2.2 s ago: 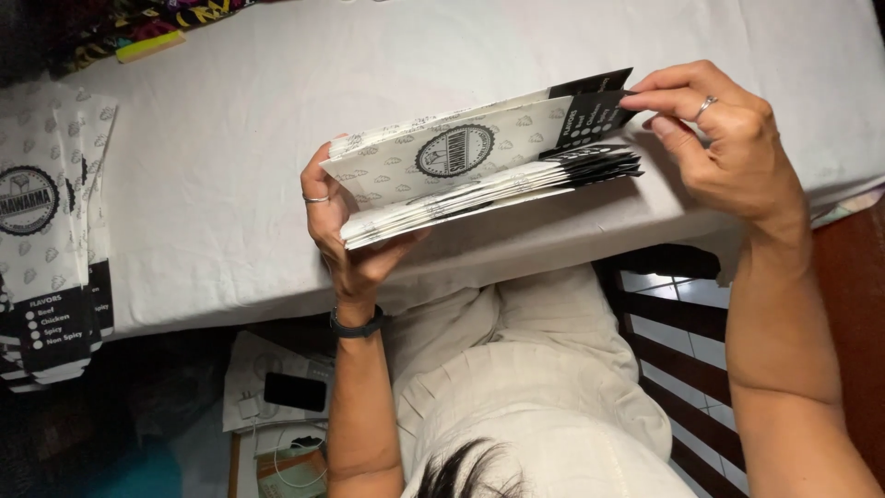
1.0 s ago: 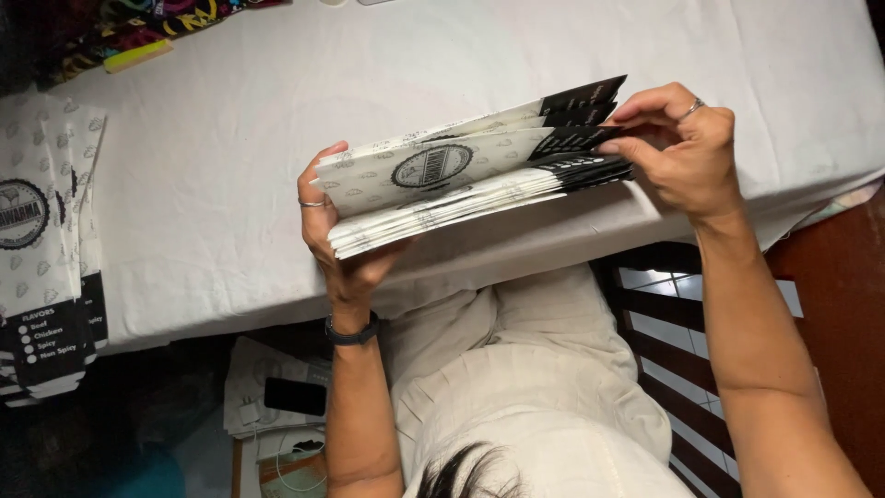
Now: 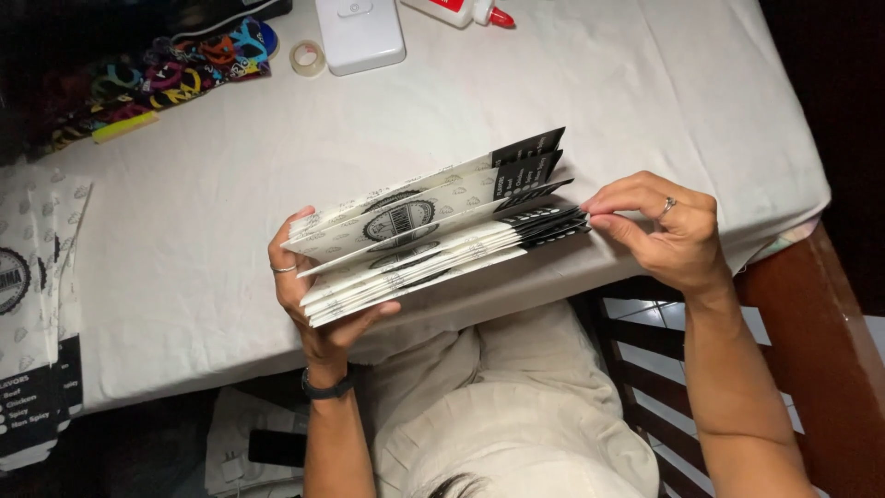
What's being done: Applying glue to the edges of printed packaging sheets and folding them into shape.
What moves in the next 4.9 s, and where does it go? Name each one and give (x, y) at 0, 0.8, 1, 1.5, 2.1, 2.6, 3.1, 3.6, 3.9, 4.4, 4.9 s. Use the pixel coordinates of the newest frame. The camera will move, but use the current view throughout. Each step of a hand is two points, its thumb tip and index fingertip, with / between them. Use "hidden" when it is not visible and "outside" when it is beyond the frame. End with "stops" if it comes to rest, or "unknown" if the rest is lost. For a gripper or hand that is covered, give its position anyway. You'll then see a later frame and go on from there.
left hand: (390, 311)/(302, 216) (386, 310)/(295, 214) (384, 309)/(295, 214) (407, 302)/(300, 211) (407, 299)/(300, 210) (399, 301)/(298, 210) (404, 300)/(297, 209) (402, 296)/(297, 211) (400, 297)/(296, 211) (398, 293)/(296, 211) (395, 291)/(292, 210)
right hand: (586, 219)/(591, 211) (588, 212)/(586, 206) (585, 217)/(584, 212) (584, 207)/(582, 208) (594, 205)/(593, 209) (592, 213)/(590, 192) (595, 202)/(588, 199) (581, 203)/(579, 197) (594, 200)/(584, 200) (589, 208)/(585, 209) (591, 189)/(591, 175)

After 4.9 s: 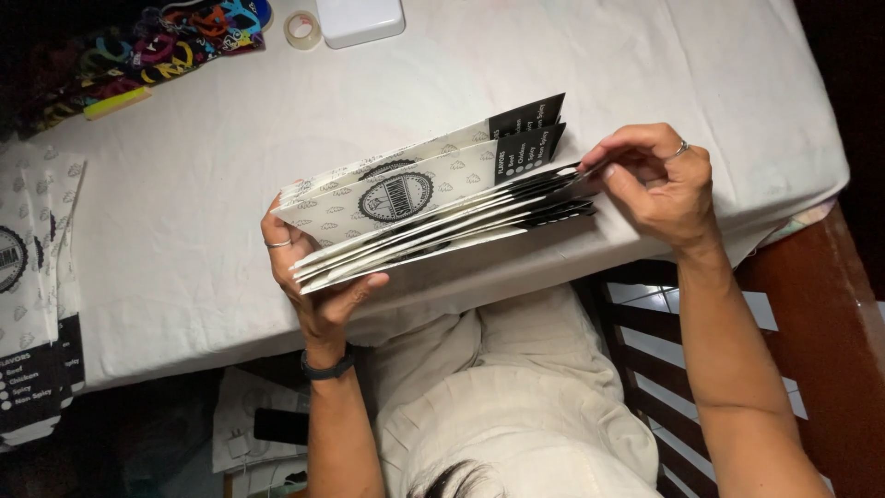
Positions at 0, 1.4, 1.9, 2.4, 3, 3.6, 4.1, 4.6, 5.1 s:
left hand: (395, 272)/(289, 188) (381, 280)/(294, 199) (394, 262)/(298, 188) (391, 264)/(301, 201) (394, 261)/(306, 204) (400, 267)/(315, 217) (404, 274)/(308, 192) (402, 273)/(304, 192) (411, 260)/(299, 197)
right hand: (597, 167)/(597, 152) (591, 193)/(584, 182) (579, 175)/(581, 167) (587, 162)/(592, 163) (583, 158)/(583, 160) (572, 169)/(576, 170) (568, 172)/(571, 168) (584, 166)/(578, 173) (573, 145)/(573, 117)

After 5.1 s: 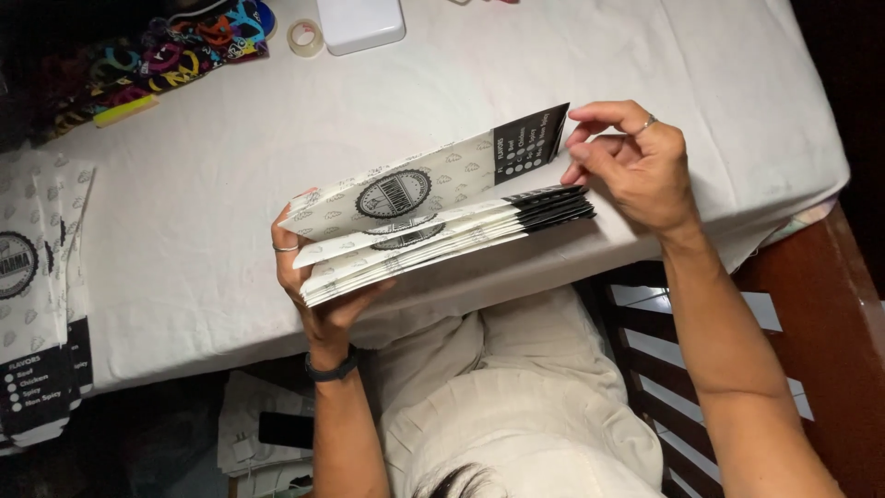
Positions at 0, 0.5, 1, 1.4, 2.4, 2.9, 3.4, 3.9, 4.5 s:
stack of black-and-white shawarma sleeves: (437, 210) (436, 214) (439, 216) (441, 216) (446, 228) (448, 225) (448, 227) (449, 232) (446, 235)
left hand: (413, 261)/(302, 199) (385, 289)/(294, 195) (398, 287)/(303, 197) (397, 288)/(307, 199) (385, 283)/(315, 196) (401, 282)/(314, 192) (397, 281)/(311, 194) (402, 276)/(320, 194) (389, 264)/(325, 196)
right hand: (573, 146)/(572, 118) (562, 136)/(566, 138) (565, 155)/(565, 143) (567, 139)/(566, 128) (563, 154)/(566, 143) (562, 172)/(557, 156) (581, 154)/(559, 157) (557, 158)/(561, 144) (591, 188)/(587, 183)

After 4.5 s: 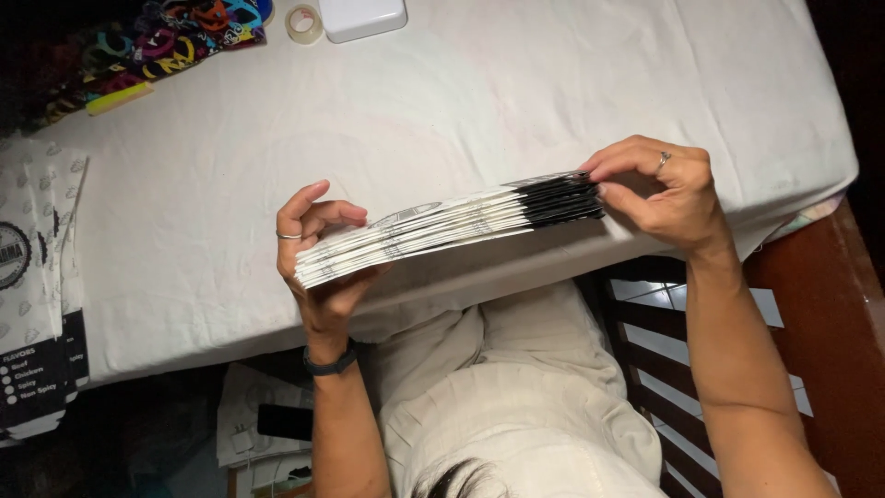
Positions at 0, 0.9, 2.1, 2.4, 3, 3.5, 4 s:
right hand: (596, 183)/(592, 178) (589, 162)/(585, 163) (595, 205)/(598, 178) (598, 187)/(595, 187) (598, 171)/(595, 172) (570, 229)/(583, 147) (560, 227)/(592, 145)

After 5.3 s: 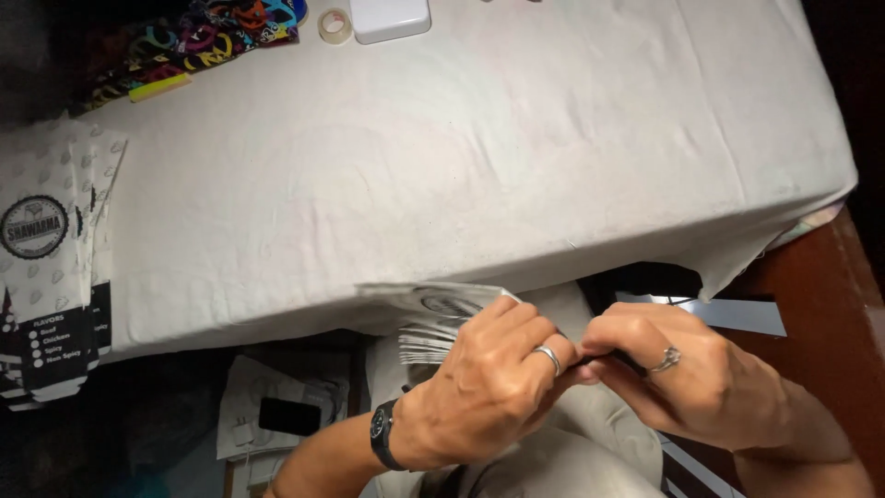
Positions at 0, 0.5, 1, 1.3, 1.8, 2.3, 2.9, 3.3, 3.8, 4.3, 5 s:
stack of black-and-white shawarma sleeves: (477, 346) (530, 448) (532, 384) (521, 378) (528, 340) (501, 334) (509, 315) (526, 305) (512, 286) (561, 200) (591, 158)
left hand: (596, 367)/(560, 359) (577, 453)/(573, 440) (539, 357)/(546, 345) (510, 341)/(520, 343) (526, 326)/(528, 314) (499, 313)/(496, 311) (491, 311)/(497, 311) (512, 310)/(510, 317) (436, 285)/(435, 279) (450, 240)/(446, 196) (469, 202)/(480, 156)
right hand: (586, 369)/(589, 346) (594, 446)/(568, 435) (567, 361)/(568, 348) (574, 352)/(570, 337) (547, 324)/(544, 317) (553, 319)/(548, 277) (548, 317)/(543, 305) (543, 319)/(543, 308) (565, 294)/(548, 272) (633, 168)/(601, 173) (666, 162)/(679, 149)

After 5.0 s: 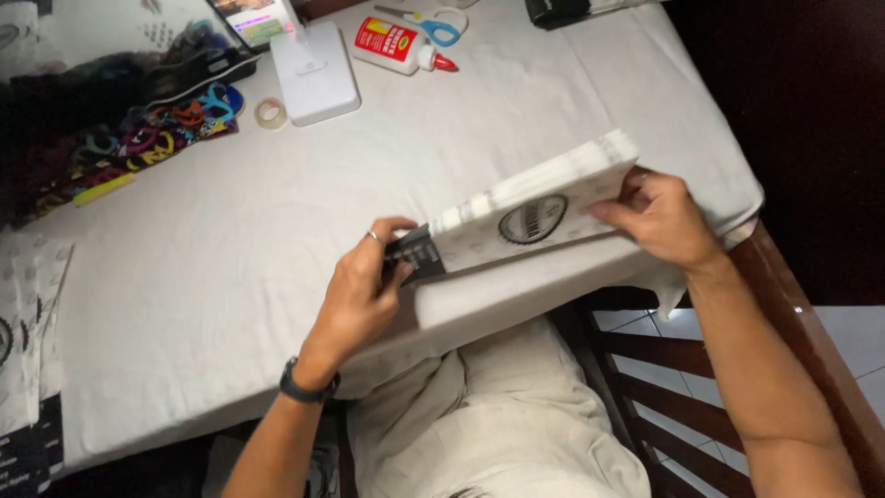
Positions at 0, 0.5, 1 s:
stack of black-and-white shawarma sleeves: (519, 210) outside outside
left hand: (411, 266)/(413, 223) (554, 10)/outside (578, 14)/outside
right hand: (588, 204)/(598, 191) outside outside

